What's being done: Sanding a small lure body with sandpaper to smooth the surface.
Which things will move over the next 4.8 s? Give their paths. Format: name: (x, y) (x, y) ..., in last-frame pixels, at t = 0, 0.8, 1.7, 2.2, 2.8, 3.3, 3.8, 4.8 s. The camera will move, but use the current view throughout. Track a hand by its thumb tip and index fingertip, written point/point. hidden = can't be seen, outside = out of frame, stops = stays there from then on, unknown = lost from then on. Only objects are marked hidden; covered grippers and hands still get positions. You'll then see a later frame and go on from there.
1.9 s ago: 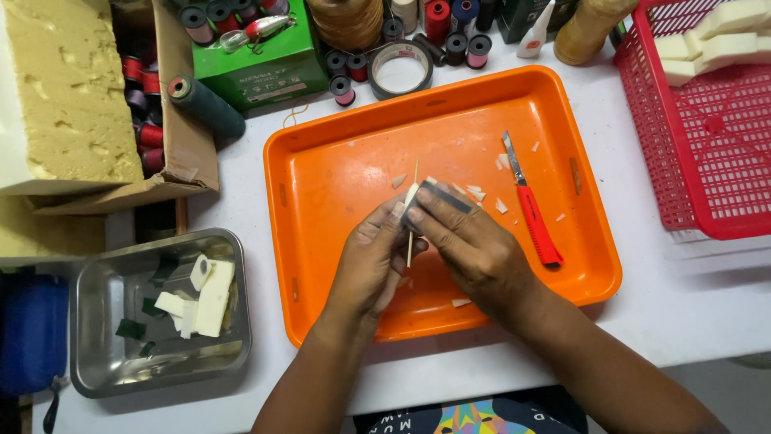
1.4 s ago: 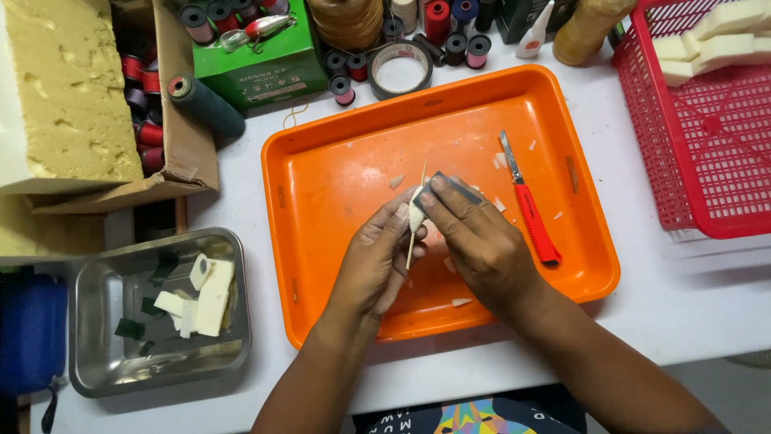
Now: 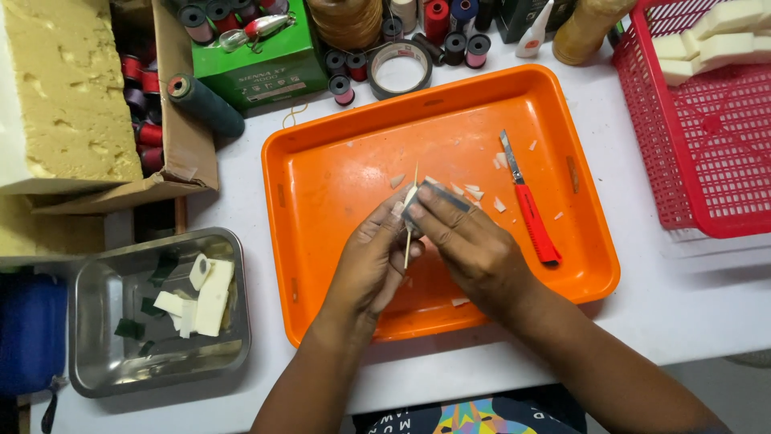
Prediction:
white foam lure body on a stick: (411, 203) (415, 209) (401, 198) (422, 211) (419, 212) (409, 187) (411, 197) (415, 196)
dark gray sandpaper piece: (436, 203) (436, 194) (457, 162) (460, 164) (469, 163) (483, 149) (459, 190) (430, 204)
left hand: (403, 205)/(417, 182) (406, 210)/(416, 189) (400, 213)/(397, 190) (426, 219)/(404, 212) (400, 225)/(399, 220) (407, 193)/(416, 183) (406, 199)/(417, 185) (407, 207)/(418, 182)
right hand: (433, 229)/(407, 209) (450, 206)/(431, 187) (472, 169)/(480, 174) (478, 168)/(480, 164) (479, 166)/(479, 164) (488, 162)/(495, 158) (461, 198)/(448, 190) (442, 217)/(423, 201)

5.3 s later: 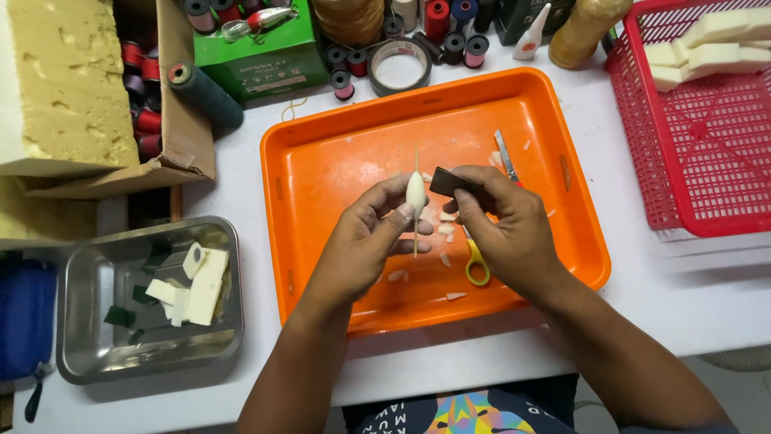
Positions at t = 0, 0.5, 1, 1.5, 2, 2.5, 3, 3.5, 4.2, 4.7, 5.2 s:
dark gray sandpaper piece: (452, 184) (432, 193) (440, 191) (443, 188) (438, 193) (433, 195) (440, 189) (443, 186) (444, 184) (448, 184) (436, 194)
left hand: (408, 204)/(417, 177) (411, 208)/(423, 184) (405, 209)/(421, 186) (403, 210)/(418, 191) (406, 207)/(421, 188) (397, 204)/(414, 191) (402, 205)/(418, 195) (409, 205)/(424, 194) (408, 206)/(419, 190) stops
right hand: (463, 196)/(448, 183) (441, 214)/(419, 195) (441, 213)/(412, 197) (436, 218)/(417, 200) (433, 221)/(412, 205) (427, 229)/(406, 209) (433, 217)/(415, 195) (435, 213)/(418, 190) (438, 212)/(420, 189) (437, 210)/(422, 187) (430, 226)/(410, 204)

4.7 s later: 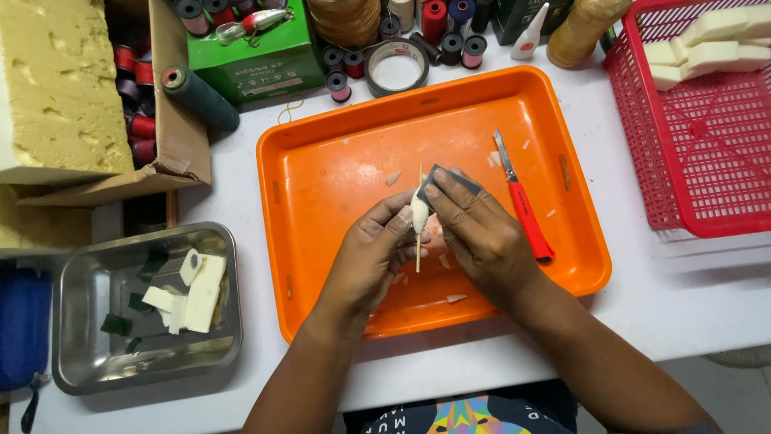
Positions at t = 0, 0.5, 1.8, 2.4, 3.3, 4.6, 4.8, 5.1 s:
dark gray sandpaper piece: (447, 188) (435, 199) (440, 190) (442, 187) (443, 189) (433, 199) stops
right hand: (436, 214)/(420, 191) (430, 231)/(409, 209) (436, 219)/(418, 196) (438, 215)/(419, 192) (440, 220)/(419, 195) stops

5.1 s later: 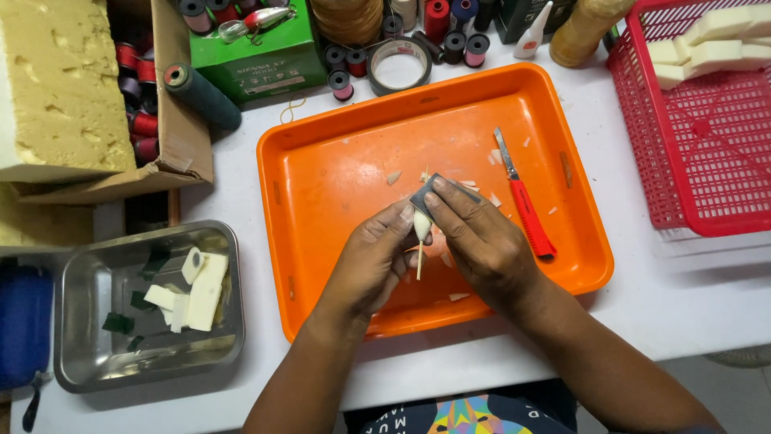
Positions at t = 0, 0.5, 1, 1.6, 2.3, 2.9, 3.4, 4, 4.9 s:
white foam lure body on a stick: (422, 223) (416, 218) (418, 219) (422, 221) (418, 222) (415, 221) (422, 217) (416, 210) (411, 200)
left hand: (411, 212)/(430, 197) (407, 208)/(425, 192) (407, 212)/(421, 189) (412, 212)/(424, 188) (408, 210)/(420, 189) (408, 212)/(422, 191) (411, 213)/(424, 193) (410, 208)/(420, 186) (407, 209)/(417, 188)
right hand: (445, 219)/(422, 199) (446, 221)/(422, 202) (445, 224)/(421, 200) (444, 221)/(422, 202) (439, 234)/(420, 202) (441, 229)/(414, 207) (447, 214)/(426, 193) (438, 228)/(412, 208) (434, 233)/(405, 217)

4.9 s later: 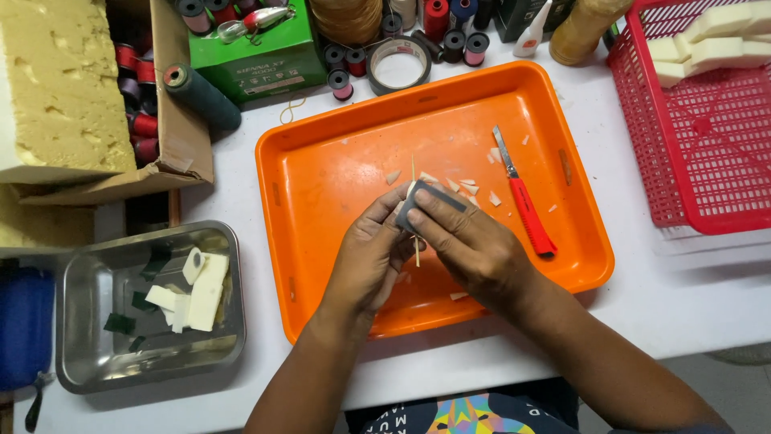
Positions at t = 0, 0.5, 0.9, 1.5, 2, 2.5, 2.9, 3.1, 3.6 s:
white foam lure body on a stick: (411, 199) (410, 200) (424, 217) (423, 218) (424, 218) (411, 194) (409, 195) (421, 213) (411, 203)
dark gray sandpaper piece: (429, 206) (425, 208) (443, 189) (444, 189) (447, 186) (424, 214) (427, 208) (448, 187) (432, 203)
right hand: (434, 233)/(405, 216) (430, 234)/(403, 217) (442, 213)/(423, 188) (444, 214)/(423, 191) (449, 210)/(425, 188) (430, 239)/(403, 226) (435, 232)/(408, 215) (447, 211)/(427, 188) (440, 236)/(416, 215)

